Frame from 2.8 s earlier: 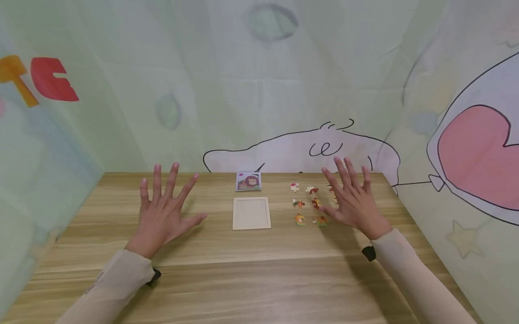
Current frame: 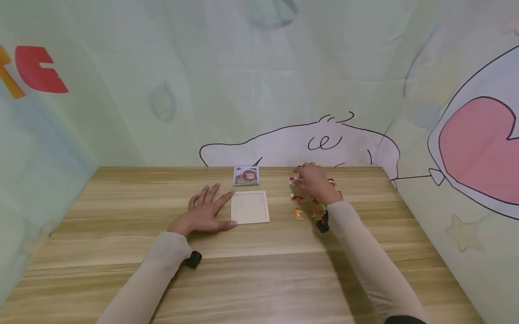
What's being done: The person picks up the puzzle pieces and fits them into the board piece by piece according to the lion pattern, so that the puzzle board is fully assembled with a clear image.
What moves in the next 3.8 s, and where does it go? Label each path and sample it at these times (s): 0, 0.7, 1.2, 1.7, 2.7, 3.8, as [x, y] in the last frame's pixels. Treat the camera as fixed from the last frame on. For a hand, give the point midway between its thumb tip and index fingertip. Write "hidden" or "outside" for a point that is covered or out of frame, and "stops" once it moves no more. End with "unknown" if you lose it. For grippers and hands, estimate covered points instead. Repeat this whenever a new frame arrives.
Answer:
white puzzle piece with pink spot: [292, 181] [292, 181] [290, 182] [279, 184] [257, 193] [241, 199]
right hand: [283, 177] [284, 181] [283, 179] [271, 180] [251, 189] [235, 194]

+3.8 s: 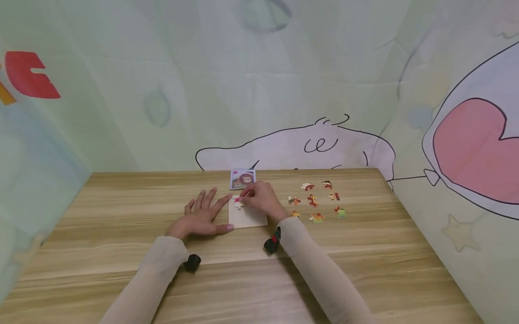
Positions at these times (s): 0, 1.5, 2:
right hand: [231, 197] [232, 194] [253, 181]

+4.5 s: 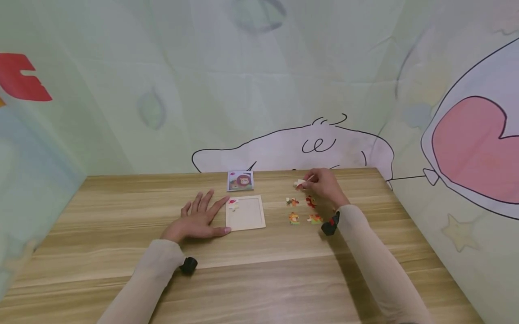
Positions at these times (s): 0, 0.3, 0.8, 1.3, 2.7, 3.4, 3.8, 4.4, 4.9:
white puzzle piece with red-brown mane: [301, 184] [293, 183] [280, 184] [269, 187] [250, 199] [245, 202] stops
right hand: [293, 183] [285, 180] [273, 181] [263, 184] [242, 193] [237, 197] [237, 197] [238, 198] [243, 191]

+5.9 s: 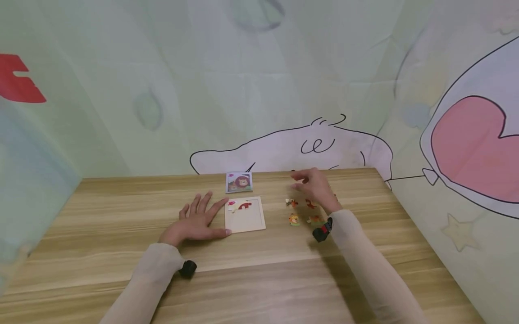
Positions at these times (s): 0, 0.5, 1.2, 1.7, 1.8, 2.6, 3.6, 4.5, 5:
puzzle piece with dark green corner: hidden hidden [325, 185] [325, 186] [326, 186] [321, 182] [289, 187] [260, 198] [254, 203]
right hand: [282, 181] [301, 180] [312, 183] [313, 184] [313, 184] [309, 179] [279, 185] [252, 195] [248, 199]

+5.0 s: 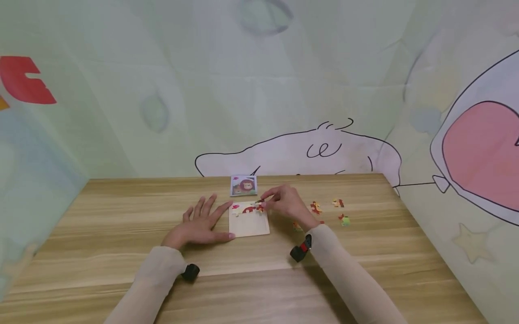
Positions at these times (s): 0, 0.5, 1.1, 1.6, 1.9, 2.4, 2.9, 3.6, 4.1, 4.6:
orange, green and white puzzle piece: [297, 207] [297, 207] [297, 207] [297, 207] [297, 207] [297, 207] [297, 207] [295, 205] [292, 203] [275, 203]
right hand: [252, 202] [250, 205] [249, 204] [249, 204] [250, 203] [275, 197] [283, 207] [284, 204] [280, 201] [264, 200]

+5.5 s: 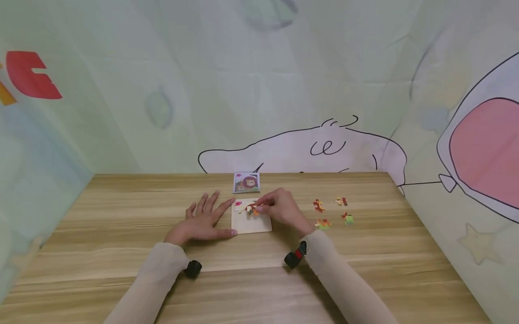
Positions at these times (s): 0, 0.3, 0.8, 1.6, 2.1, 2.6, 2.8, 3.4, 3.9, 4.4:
orange, green and white puzzle piece: [252, 211] [246, 214] [241, 215] stops
right hand: [247, 206] [240, 208] [236, 210] [235, 210] [235, 210] [235, 207] [240, 203] [268, 198] [287, 199] [305, 200]

